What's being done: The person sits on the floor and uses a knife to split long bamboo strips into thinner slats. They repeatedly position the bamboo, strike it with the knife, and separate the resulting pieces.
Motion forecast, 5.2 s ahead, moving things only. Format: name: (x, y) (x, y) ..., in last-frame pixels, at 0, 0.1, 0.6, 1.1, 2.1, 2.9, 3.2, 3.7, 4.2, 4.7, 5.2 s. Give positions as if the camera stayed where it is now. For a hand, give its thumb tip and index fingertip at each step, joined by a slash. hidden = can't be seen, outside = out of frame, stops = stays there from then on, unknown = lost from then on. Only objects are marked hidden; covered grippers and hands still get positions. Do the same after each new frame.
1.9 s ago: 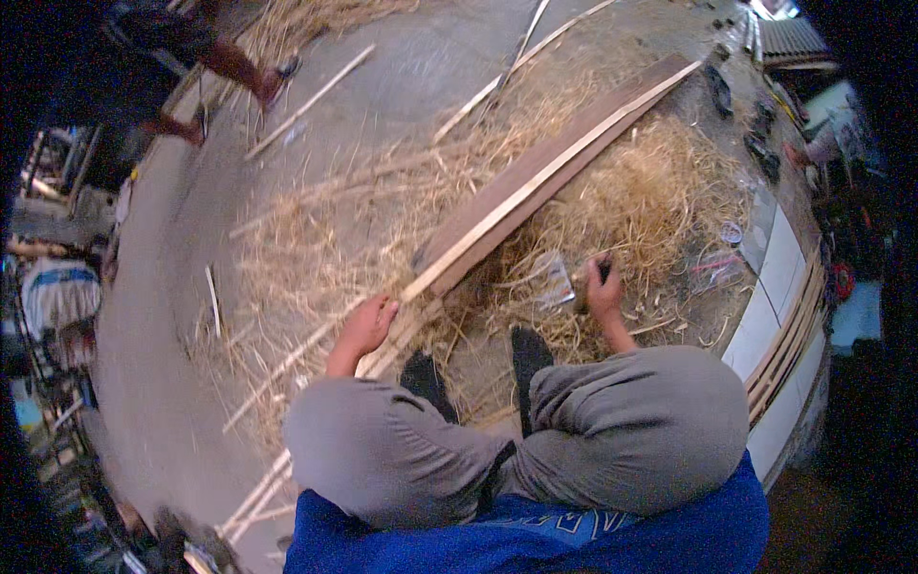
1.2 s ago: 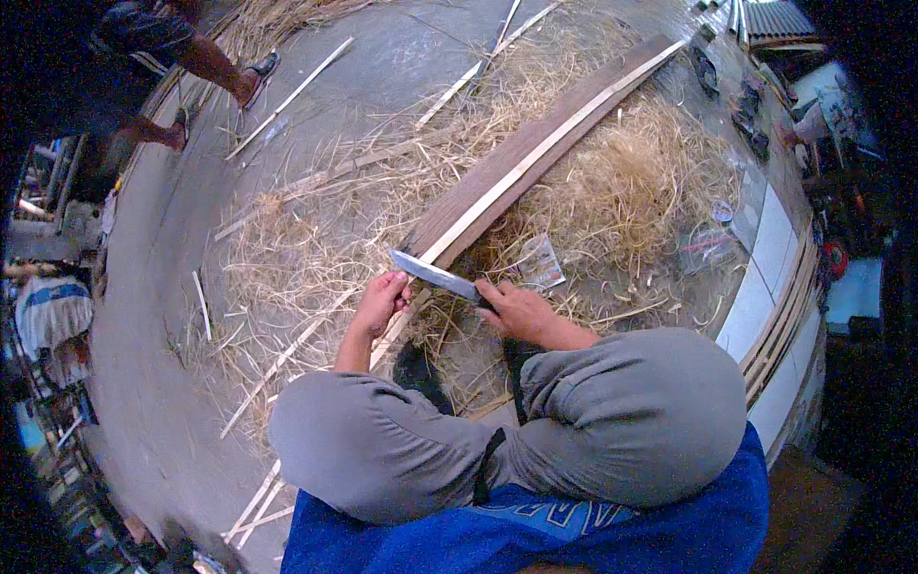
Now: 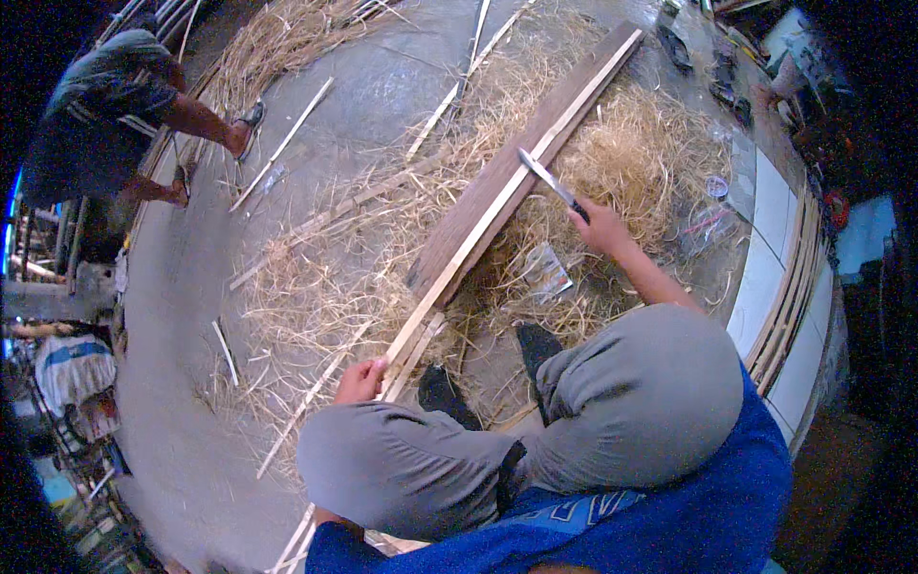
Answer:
knife with black handle: (554, 185) (504, 222) (538, 215) (546, 178) (562, 197) (604, 192) (579, 186) (549, 195) (472, 277) (532, 209) (556, 190)
long pale bamboo slat: (496, 205) (501, 203) (511, 199) (496, 197) (515, 153) (504, 182) (518, 171) (515, 169) (513, 185) (508, 197) (501, 199)
left hand: (380, 362)/(383, 378) (393, 339)/(397, 356) (399, 340)/(399, 355) (360, 371)/(366, 389) (407, 272)/(388, 247) (397, 315)/(404, 313) (417, 292)/(424, 298) (419, 306)/(413, 304) (420, 315)/(428, 327) (403, 338)/(408, 351) (395, 348)/(398, 354)
right hand: (569, 214)/(573, 202) (536, 252)/(536, 235) (559, 245)/(560, 232) (569, 206)/(571, 193) (565, 220)/(565, 208) (591, 231)/(589, 230) (578, 236)/(583, 227) (565, 243)/(569, 226) (513, 301)/(515, 280) (552, 243)/(558, 232) (568, 215)/(572, 204)

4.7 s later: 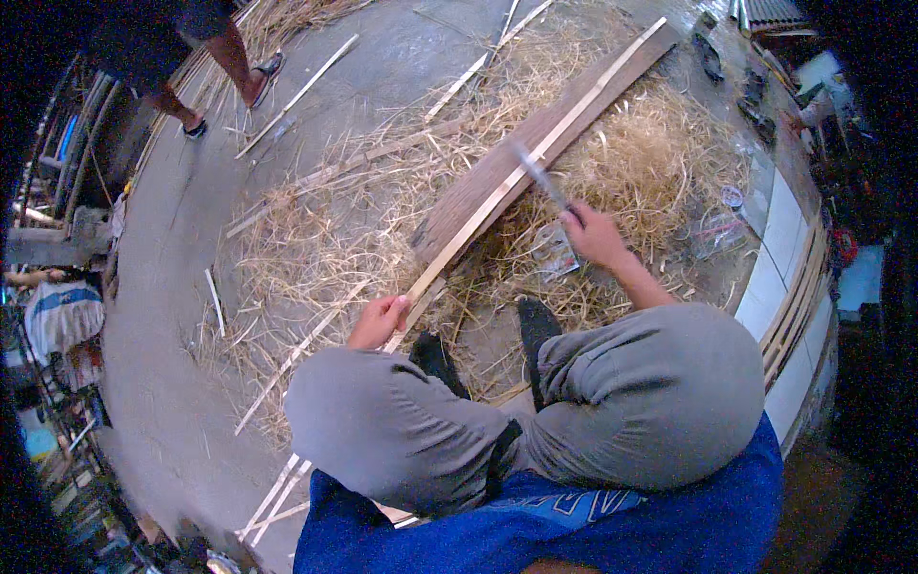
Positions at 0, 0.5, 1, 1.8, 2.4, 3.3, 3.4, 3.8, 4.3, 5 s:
knife with black handle: (546, 184) (574, 168) (521, 204) (523, 205) (529, 208) (478, 238) (565, 171) (571, 170) (520, 185) (624, 146)
long pale bamboo slat: (524, 169) (516, 171) (511, 181) (495, 196) (508, 192) (522, 175) (514, 182) (516, 185) (505, 190) (468, 246)
left hand: (401, 300)/(404, 314) (392, 310)/(394, 317) (392, 265)/(397, 273) (372, 329)/(373, 324) (356, 319)/(355, 318) (412, 296)/(410, 305) (385, 311)/(383, 323) (382, 320)/(380, 337) (395, 298)/(396, 314) (394, 312)/(392, 323)
right hand: (564, 220)/(571, 211) (583, 194)/(588, 184) (545, 237)/(549, 223) (546, 237)/(551, 223) (551, 241)/(557, 222) (527, 265)/(524, 243) (576, 208)/(581, 199) (590, 204)/(595, 189) (551, 213)/(553, 199) (629, 174)/(637, 169)

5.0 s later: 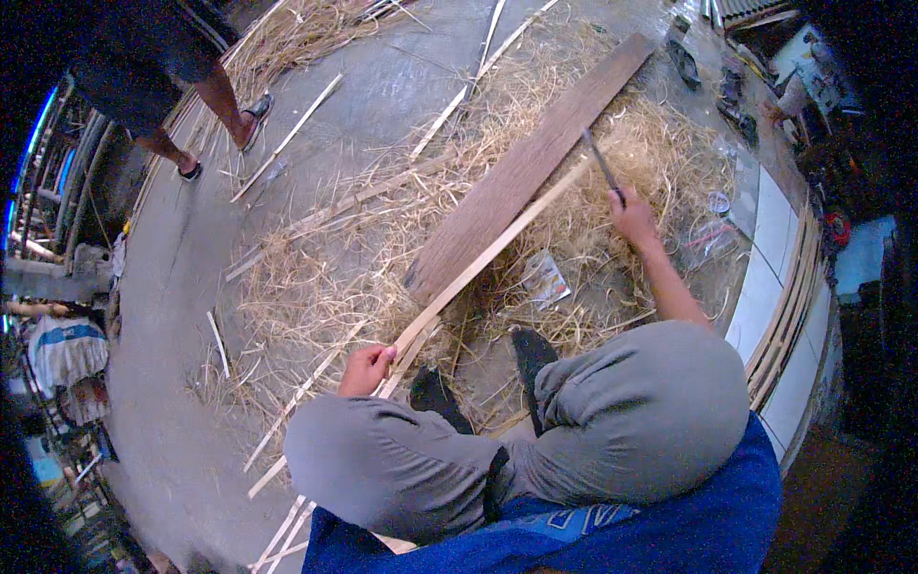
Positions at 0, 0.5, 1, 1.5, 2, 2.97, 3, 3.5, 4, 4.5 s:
knife with black handle: (604, 168) (658, 160) (515, 221) (483, 265) (557, 186) (587, 198) (567, 211) (569, 176) (457, 289) (567, 189)
long pale bamboo slat: (459, 283) (415, 315) (434, 292) (442, 282) (431, 305) (426, 319) (433, 312) (413, 324) (412, 314) (405, 327)
left hand: (392, 351)/(391, 362) (366, 362)/(362, 365) (391, 342)/(391, 366) (406, 326)/(410, 349) (389, 362)/(391, 376) (404, 346)/(401, 351) (412, 340)/(407, 344) (396, 344)/(400, 363) (403, 318)/(402, 343) (401, 330)/(402, 347)
right hand: (612, 195)/(619, 189) (651, 187)/(657, 188) (540, 254)/(542, 237) (525, 263)/(524, 244) (573, 216)/(579, 206) (587, 215)/(590, 205) (573, 229)/(577, 218) (585, 208)/(593, 206) (507, 299)/(505, 278) (569, 227)/(572, 222)

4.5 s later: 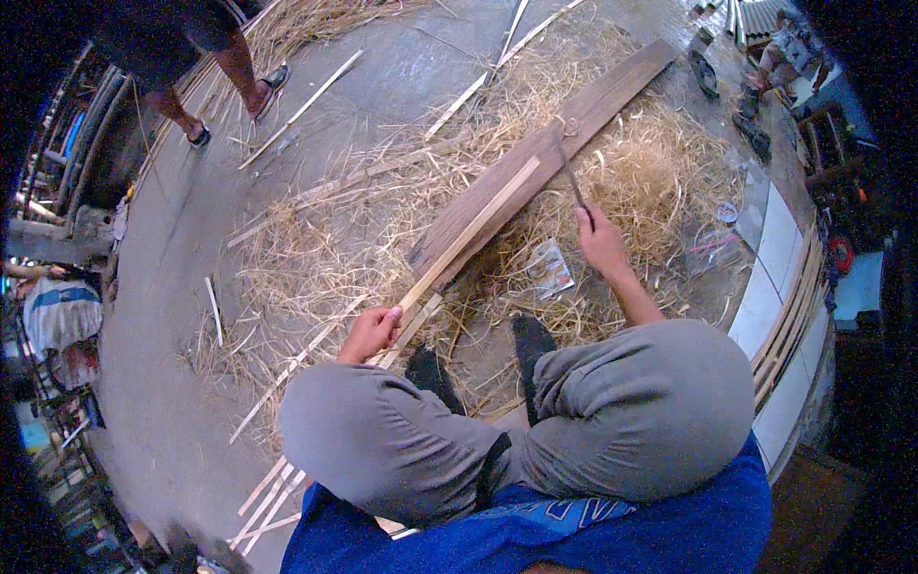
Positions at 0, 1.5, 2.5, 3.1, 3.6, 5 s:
knife with black handle: (572, 179) (522, 214) (537, 200) (527, 220) stops
long pale bamboo slat: (402, 307) (402, 311) (365, 356) stops
long thin pale bamboo strip: (493, 69) (493, 69) (493, 69) (493, 69) (511, 16) (521, 40)
short flat bamboo slat: (376, 171) (376, 171) (376, 171) (376, 171) (376, 171) (326, 174)
narrow tan bamboo slat: (293, 207) (293, 207) (293, 207) (293, 207) (293, 207) (291, 183)
left hand: (398, 310)/(398, 328) (405, 300)/(404, 331) (287, 361)/(279, 361) (450, 131)/(439, 114) (464, 136)/(448, 134) (428, 135)/(423, 136)
right hand: (571, 217)/(575, 213) (536, 246)/(539, 232) (557, 226)/(562, 216) (538, 261)/(548, 239) (537, 260)/(544, 237) (538, 258)/(549, 229)

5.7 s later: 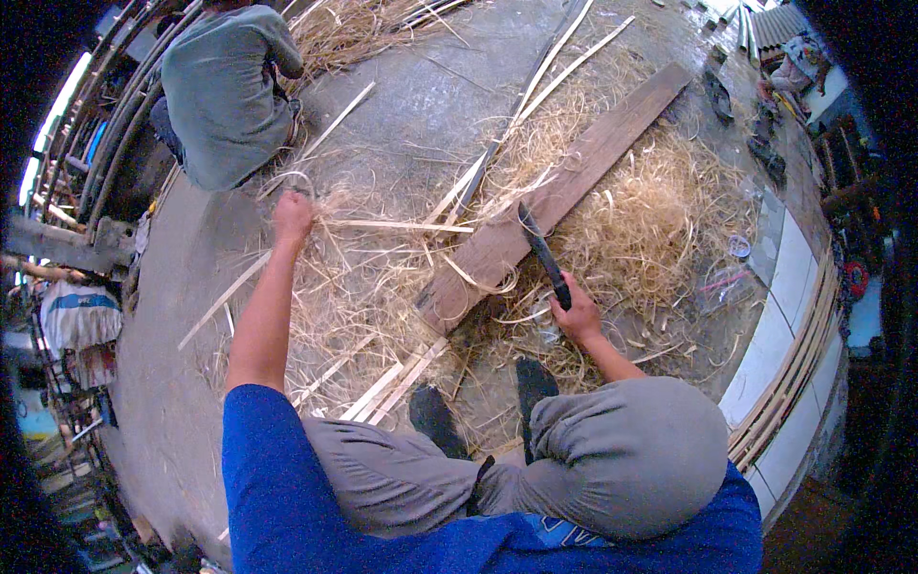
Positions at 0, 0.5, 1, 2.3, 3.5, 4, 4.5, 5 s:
knife with black handle: (544, 254) (546, 260) (545, 262) (544, 255) (507, 258) (482, 311) (574, 214) (552, 260)
long dark-skinned bamboo strip: (519, 112) (516, 111) (484, 40) (466, 157) (492, 213) (495, 206) (500, 203) (452, 150)
long thin pale bamboo strip: (514, 125) (518, 117) (496, 36) (491, 157) (501, 215) (507, 208) (507, 213) (462, 141)
short flat bamboo slat: (399, 225) (394, 230) (307, 154) (368, 225) stops
narrow tan bamboo slat: (244, 278) (261, 307) stops
left hand: (302, 195)/(297, 198) (445, 191)/(428, 185) (428, 111)/(421, 108) (389, 310)/(385, 313) (443, 354)/(433, 351) (440, 359)/(433, 358) (430, 360)/(428, 362) (345, 279)/(345, 254)
right hand: (554, 298)/(565, 271) (555, 303)/(567, 275) (553, 307)/(566, 278) (554, 298)/(568, 276) (538, 302)/(544, 279) (541, 300)/(544, 283) (579, 256)/(587, 238) (553, 287)/(554, 281)

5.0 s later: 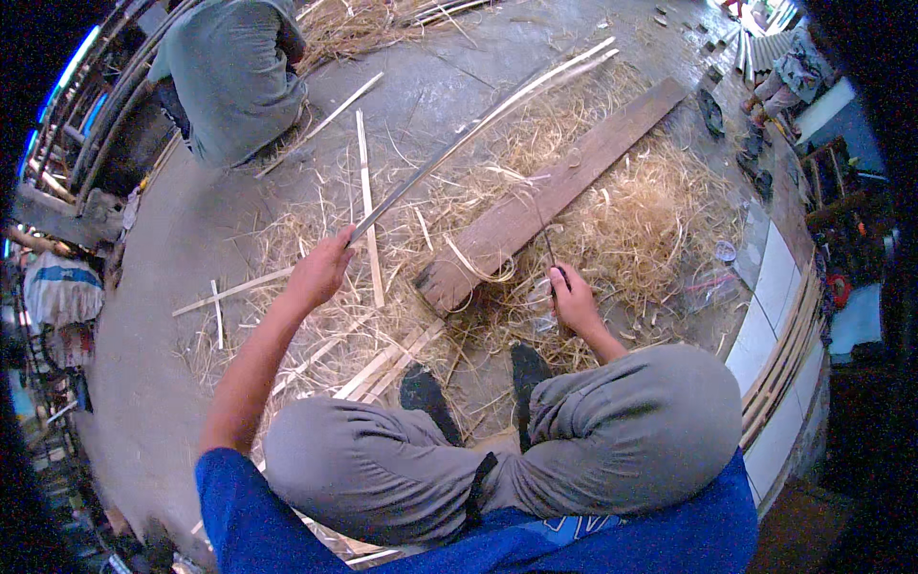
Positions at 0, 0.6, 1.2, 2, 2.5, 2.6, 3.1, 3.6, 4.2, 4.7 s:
knife with black handle: (551, 251) (473, 382) (518, 302) (505, 339) (510, 339) (517, 339) (551, 242) (535, 231) (517, 218) hidden
long dark-skinned bamboo strip: (466, 136) (447, 158) (503, 97) (474, 117) (415, 130) (409, 147) (374, 194) stops
long thin pale bamboo strip: (476, 129) (454, 160) (513, 97) (464, 129) (423, 135) (418, 152) (369, 208) stops
long pale bamboo slat: hidden hidden hidden hidden hidden hidden (308, 516) (324, 515) (298, 452) (289, 450)
left hand: (347, 254)/(349, 230) (360, 215)/(348, 192) (410, 192)/(404, 186) (378, 187)/(368, 185) (354, 177)/(347, 179) (349, 184)/(341, 180) (323, 433)/(316, 439) (336, 487)/(332, 512) (240, 495)/(240, 491) (296, 454)/(310, 465)
right hand: (552, 276)/(551, 271) (501, 384)/(494, 368) (529, 338)/(530, 326) (504, 354)/(505, 337) (506, 347)/(506, 332) (514, 342)/(512, 327) (572, 297)/(577, 280) (574, 293)/(579, 274) (588, 302)/(595, 284) (570, 291)/(575, 273)

